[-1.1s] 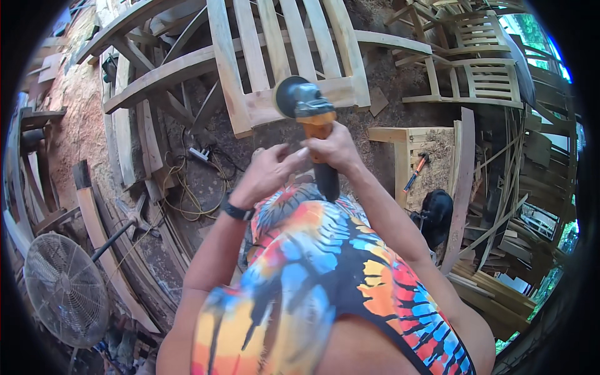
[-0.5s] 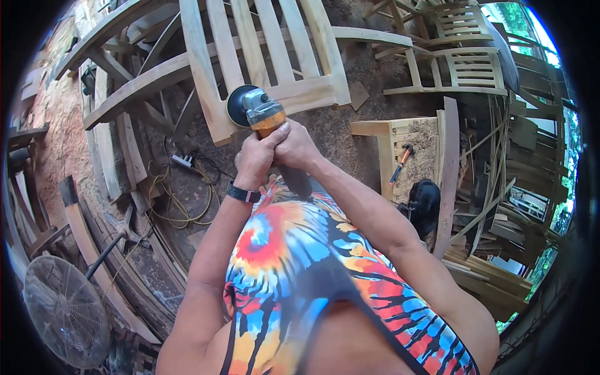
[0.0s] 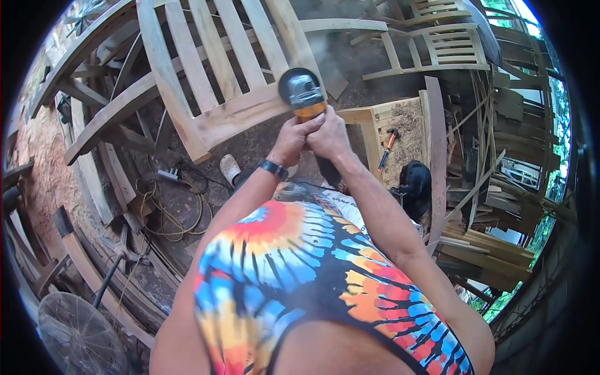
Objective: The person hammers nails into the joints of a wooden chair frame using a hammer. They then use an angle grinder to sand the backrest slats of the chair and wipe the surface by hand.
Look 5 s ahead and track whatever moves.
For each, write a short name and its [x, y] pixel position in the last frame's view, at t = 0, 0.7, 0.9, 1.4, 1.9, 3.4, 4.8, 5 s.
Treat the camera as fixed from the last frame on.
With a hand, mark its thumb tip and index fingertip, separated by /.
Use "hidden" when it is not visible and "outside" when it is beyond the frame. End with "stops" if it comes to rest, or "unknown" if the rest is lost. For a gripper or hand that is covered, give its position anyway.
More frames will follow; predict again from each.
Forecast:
orange and black angle grinder: [309, 109] [242, 140] [251, 138] [337, 108] [245, 141] [395, 154] stops
left hand: [321, 114]/[323, 111] [258, 138]/[253, 135] [268, 138]/[263, 133] [345, 114]/[346, 110] [262, 137]/[256, 134] [342, 183]/[343, 171] [349, 182]/[342, 171] [288, 178]/[279, 179]
right hand: [310, 123]/[321, 112] [243, 157]/[245, 139] [253, 153]/[257, 136] [335, 119]/[344, 112] [247, 155]/[248, 136] [368, 141]/[360, 138] [371, 157]/[370, 161] [377, 157]/[378, 162]

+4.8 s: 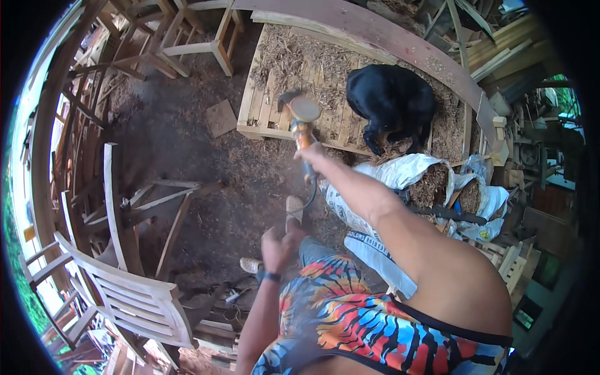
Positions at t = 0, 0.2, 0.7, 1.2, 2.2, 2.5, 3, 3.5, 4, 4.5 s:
orange and black angle grinder: [304, 136] [314, 110] [322, 108] [313, 116] stops
left hand: [289, 233]/[276, 226] [254, 276]/[253, 279] [271, 294]/[272, 296] [238, 289]/[242, 291] [145, 325]/[140, 330] [156, 318]/[152, 326] [156, 313]/[149, 323] [145, 322]/[142, 321] [111, 267]/[106, 273] [113, 315]/[114, 320]
right hand: [295, 155]/[304, 151] [310, 127]/[320, 124] [315, 123]/[334, 111] [300, 145]/[312, 130] [197, 313]/[174, 293] [204, 341]/[180, 325] [192, 320]/[171, 308] [181, 255]/[177, 228] [186, 284]/[169, 263] [211, 272]/[223, 261]

